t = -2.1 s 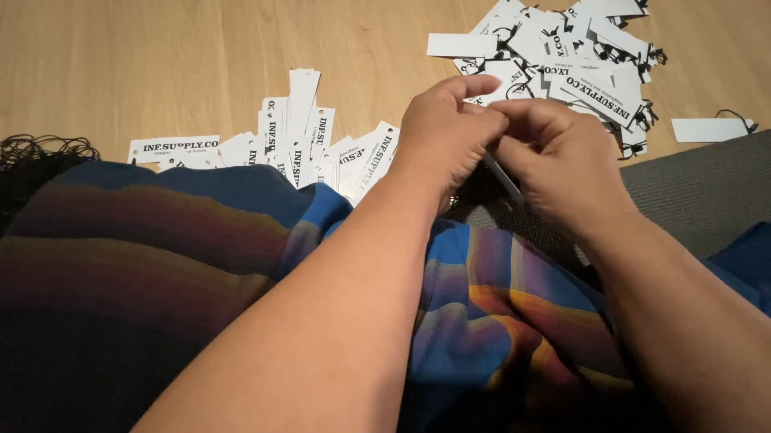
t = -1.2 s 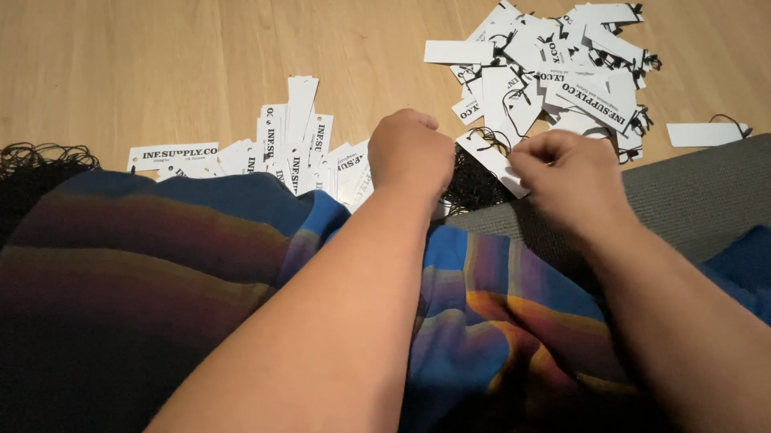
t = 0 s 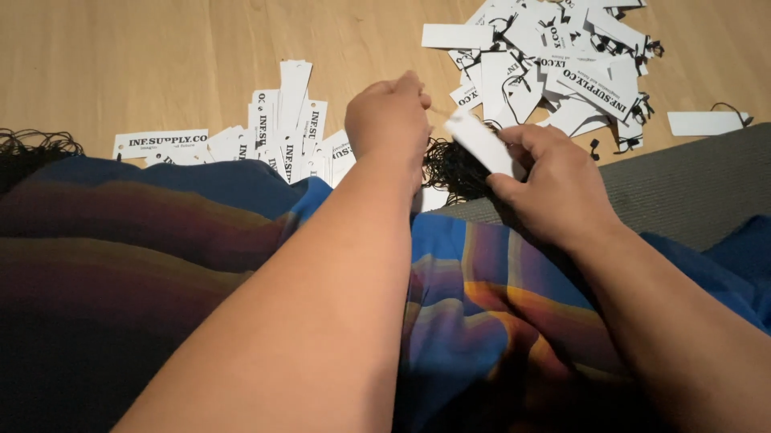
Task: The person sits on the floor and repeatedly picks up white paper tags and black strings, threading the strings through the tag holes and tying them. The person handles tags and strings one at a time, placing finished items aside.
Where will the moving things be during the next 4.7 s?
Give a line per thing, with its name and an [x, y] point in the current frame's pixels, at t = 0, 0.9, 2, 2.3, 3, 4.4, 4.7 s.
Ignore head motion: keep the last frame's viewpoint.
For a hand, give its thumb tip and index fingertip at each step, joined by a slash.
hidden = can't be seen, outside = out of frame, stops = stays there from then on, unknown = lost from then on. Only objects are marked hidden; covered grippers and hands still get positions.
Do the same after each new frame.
white paper tag: [484, 146] [518, 105] [524, 104] [505, 110] [515, 103] [497, 104] [499, 132]
black string: [443, 113] [448, 64] [475, 89] [464, 75] [489, 55] hidden [492, 75]
left hand: [408, 78]/[426, 93] [421, 55]/[434, 61] [448, 94]/[446, 107] [508, 74]/[451, 73] [477, 63]/[468, 72] [490, 74]/[489, 80] [480, 78]/[480, 86]
right hand: [497, 179]/[500, 140] [522, 136]/[537, 119] [536, 118]/[538, 94] [521, 132]/[517, 151] [522, 122]/[547, 121] [510, 127]/[524, 150] [487, 130]/[476, 134]

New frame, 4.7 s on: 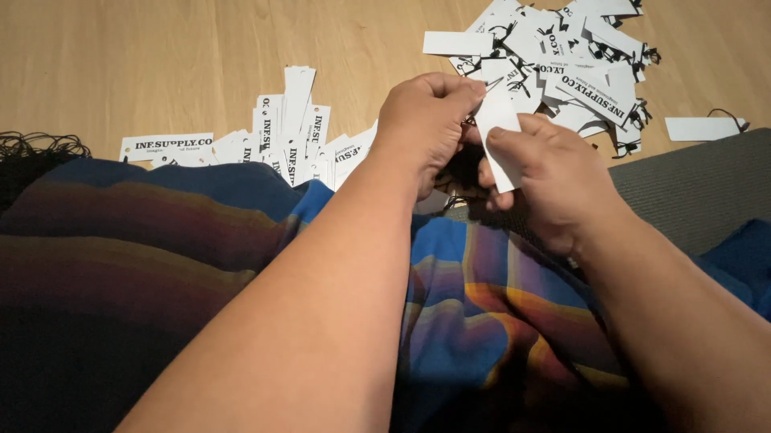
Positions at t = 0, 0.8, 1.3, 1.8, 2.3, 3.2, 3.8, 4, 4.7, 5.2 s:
white paper tag: [500, 138] [493, 136] [489, 108] [493, 122] [489, 123] [494, 125] [481, 108] [488, 125] [497, 116] [506, 121]
black string: [493, 83] [477, 88] [475, 79] [472, 70] [477, 87] [475, 80] [465, 84] [465, 79] [471, 67] [475, 73]
left hand: [481, 86]/[481, 93] [460, 94]/[469, 105] [471, 73]/[469, 100] [463, 77]/[467, 96] [472, 87]/[470, 100] [465, 71]/[438, 65] [460, 80]/[447, 71] [455, 81]/[441, 75] [433, 76]/[443, 86] [452, 90]/[460, 91]
right hand: [488, 136]/[477, 140] [500, 129]/[493, 146] [485, 139]/[489, 115] [500, 126]/[470, 135] [480, 147]/[493, 106] [497, 126]/[482, 138] [489, 137]/[477, 125] [499, 129]/[485, 125] [510, 124]/[502, 113] [524, 122]/[521, 117]

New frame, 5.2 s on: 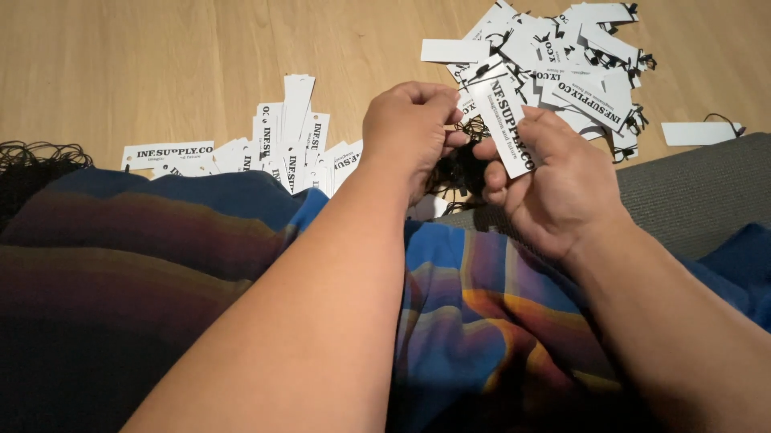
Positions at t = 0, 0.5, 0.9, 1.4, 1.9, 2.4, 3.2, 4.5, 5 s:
white paper tag: [504, 126] [500, 131] [473, 147] [498, 138] [506, 121] [502, 134] [501, 158] [488, 195] [467, 146]
black string: [472, 79] [471, 82] [472, 91] [488, 91] [495, 100] [489, 105] [495, 131] [494, 159] [453, 106]
left hand: [449, 97]/[458, 97] [469, 96]/[467, 97] [466, 91]/[464, 97] [467, 101]/[468, 104] [484, 111]/[491, 110] [463, 107]/[472, 119] [478, 130]/[480, 139] [499, 156]/[478, 131] [454, 101]/[458, 103]
right hand: [521, 128]/[518, 123] [505, 134]/[507, 144] [494, 116]/[468, 157] [505, 126]/[510, 129] [487, 140]/[480, 123] [495, 132]/[488, 133] [501, 149]/[488, 147] [501, 148]/[485, 147] [503, 144]/[493, 123]

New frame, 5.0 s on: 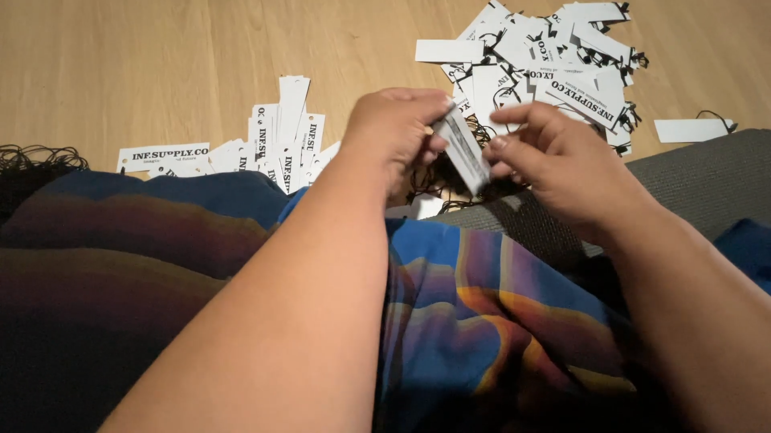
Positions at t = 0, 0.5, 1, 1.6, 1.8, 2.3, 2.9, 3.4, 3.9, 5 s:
white paper tag: [461, 147] [493, 145] [469, 129] [477, 155] [516, 112] [587, 54] stops
black string: [447, 108] [469, 119] [425, 104] [441, 116] [494, 53] hidden hidden hidden hidden hidden
white paper tag: hidden hidden hidden hidden hidden [372, 144] [385, 107] [442, 132] [356, 119] [428, 160]
black string: hidden hidden hidden hidden hidden hidden [478, 141] [464, 119] [403, 150] [464, 124]
left hand: [448, 103]/[452, 105] [472, 107]/[464, 112] [421, 89]/[414, 92] [449, 97]/[445, 89] [409, 85]/[410, 121] [356, 159]/[337, 145] [369, 123]/[378, 119] [466, 120]/[461, 125] [381, 141]/[366, 131] [438, 132]/[448, 138]
right hand: [497, 145]/[487, 124] [488, 170]/[489, 115] [512, 146]/[503, 145] [503, 173]/[513, 168] [536, 134]/[533, 135] [480, 186]/[479, 181] [486, 131]/[479, 131] [467, 116]/[462, 120] [439, 161]/[441, 175] [476, 122]/[470, 127]

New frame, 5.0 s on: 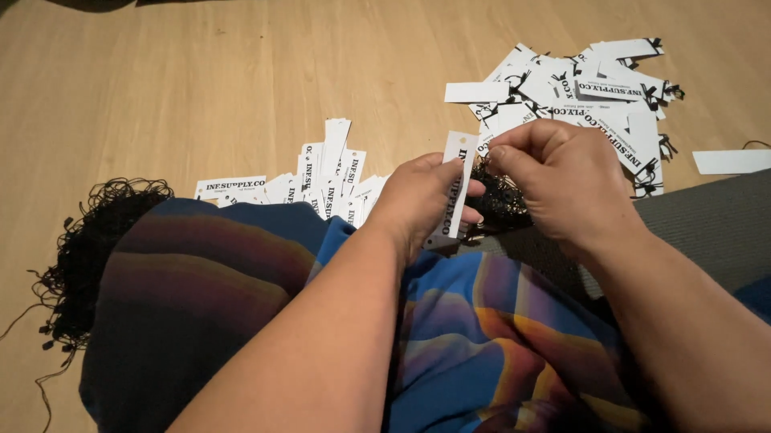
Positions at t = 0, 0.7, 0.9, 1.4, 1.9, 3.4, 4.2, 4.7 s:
white paper tag: [454, 186] [466, 192] [470, 190] [470, 199] [470, 203] [458, 189] [463, 199] [465, 205]
black string: [484, 154] [491, 155] [500, 146] [493, 154] [489, 162] [483, 157] [478, 170] [482, 164]
left hand: [462, 161]/[473, 167] [475, 180]/[490, 167] [479, 161]/[486, 175] [482, 154]/[488, 179] [488, 162]/[487, 194] [459, 156]/[469, 154] [476, 167]/[483, 170] [465, 162]/[469, 165]
right hand: [495, 152]/[490, 156] [507, 151]/[510, 167] [513, 142]/[512, 158] [503, 153]/[517, 165] [495, 157]/[503, 169] [486, 171]/[482, 173] [474, 180]/[473, 180] [493, 170]/[494, 173]

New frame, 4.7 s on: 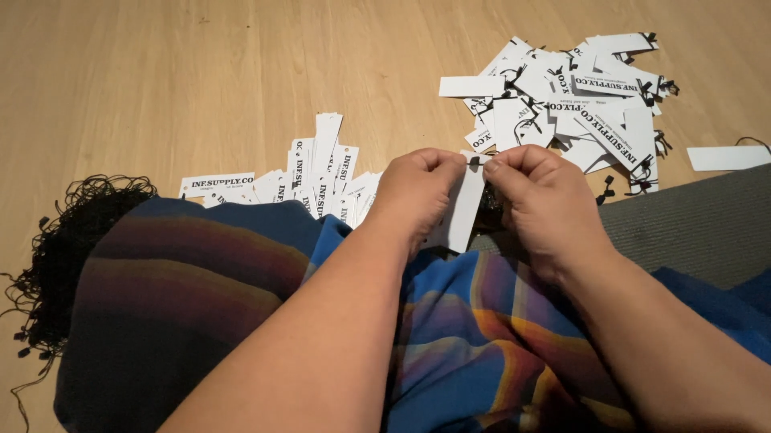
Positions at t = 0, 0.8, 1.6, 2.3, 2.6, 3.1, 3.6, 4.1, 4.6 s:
white paper tag: [460, 204] [453, 207] [464, 205] [462, 214] [457, 212] [459, 198] [457, 231] [460, 209] [450, 225]
left hand: [460, 161]/[464, 164] [466, 153]/[459, 166] [469, 157]/[480, 163] [491, 156]/[496, 173] [481, 151]/[484, 161] [472, 163]/[483, 142] [505, 149]/[510, 160] [475, 157]/[475, 153] [487, 153]/[496, 169]
right hand: [489, 169]/[489, 172] [474, 168]/[470, 172] [481, 175]/[479, 175] [467, 176]/[463, 177] [471, 182]/[466, 185] [490, 171]/[486, 173] [478, 167]/[476, 173] [484, 176]/[479, 180] [467, 174]/[462, 179]

